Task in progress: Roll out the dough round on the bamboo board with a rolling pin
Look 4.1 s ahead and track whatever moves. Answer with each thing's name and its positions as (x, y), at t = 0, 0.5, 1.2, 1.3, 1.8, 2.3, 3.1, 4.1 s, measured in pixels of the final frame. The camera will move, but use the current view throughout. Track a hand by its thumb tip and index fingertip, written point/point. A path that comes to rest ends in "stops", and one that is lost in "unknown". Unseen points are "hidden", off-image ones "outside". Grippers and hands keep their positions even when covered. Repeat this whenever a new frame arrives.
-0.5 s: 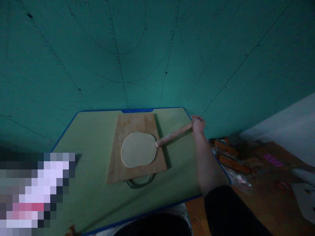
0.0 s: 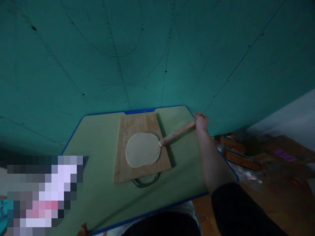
wooden rolling pin: (179, 132) (175, 128) (135, 132) (135, 132) (135, 133) (136, 137) (142, 141) (145, 140)
right hand: (196, 115)/(194, 115) (195, 111)/(194, 112) (154, 120)/(152, 120) (152, 121)/(149, 120) (146, 119)/(144, 119) (145, 129)/(144, 127) (162, 130)/(166, 139) (161, 132)/(165, 139)

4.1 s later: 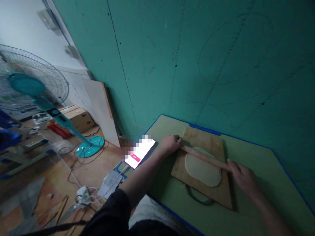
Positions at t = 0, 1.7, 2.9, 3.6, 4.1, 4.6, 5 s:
wooden rolling pin: (204, 157) (203, 161) (201, 163) (197, 163) (201, 165) (201, 167) (201, 169)
left hand: (181, 139)/(180, 144) (184, 149)/(174, 153) (186, 151)/(171, 155) (182, 155)/(171, 156) (177, 153)/(167, 155) (173, 153)/(165, 155) (172, 156)/(166, 157)
right hand: (227, 161)/(227, 171) (227, 168)/(233, 179) (227, 171)/(234, 186) (230, 179)/(233, 186) (242, 187)/(226, 179) stops

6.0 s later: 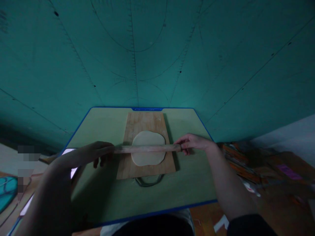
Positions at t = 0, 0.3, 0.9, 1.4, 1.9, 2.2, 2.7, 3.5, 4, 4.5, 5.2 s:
left hand: (117, 149)/(111, 157) (126, 143)/(117, 154) (124, 138)/(120, 146) stops

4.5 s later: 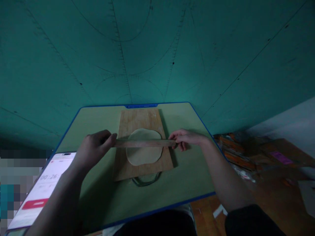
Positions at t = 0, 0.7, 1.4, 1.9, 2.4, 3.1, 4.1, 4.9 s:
left hand: (116, 136)/(111, 146) (116, 137)/(111, 146) (117, 136)/(111, 146) (116, 136)/(110, 145) (116, 136)/(111, 146) (117, 136)/(111, 146) (137, 144)/(139, 140) (141, 155)/(140, 143)
right hand: (174, 144)/(168, 142) (175, 145)/(169, 143) (175, 146)/(169, 143) (177, 134)/(178, 133) (179, 135)/(182, 135) (180, 136)/(180, 138) (159, 139)/(159, 142) (156, 144)/(153, 134)

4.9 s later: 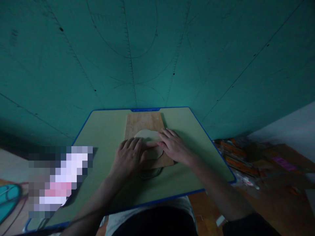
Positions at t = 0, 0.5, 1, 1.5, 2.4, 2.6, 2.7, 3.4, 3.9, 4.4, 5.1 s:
wooden rolling pin: (146, 144) (144, 162) (146, 163) (143, 152) (145, 142) (144, 145) (144, 146) (146, 136) (143, 134) (143, 133) (138, 121)
left hand: (146, 151)/(145, 142) (143, 178)/(144, 158) (139, 181)/(137, 158) (144, 163)/(138, 146) (142, 139)/(134, 131) (143, 146)/(135, 135) (144, 149)/(135, 137) (144, 139)/(142, 132) (140, 136)/(138, 135) (139, 137)/(138, 134) (132, 131)/(131, 132)
right hand: (158, 142)/(156, 134) (167, 162)/(162, 146) (170, 173)/(165, 151) (161, 165)/(163, 142) (158, 133)/(157, 125) (159, 136)/(157, 128) (160, 140)/(158, 129) (174, 138)/(171, 129) (167, 152)/(162, 141) (167, 152)/(162, 143) (164, 154)/(161, 142)

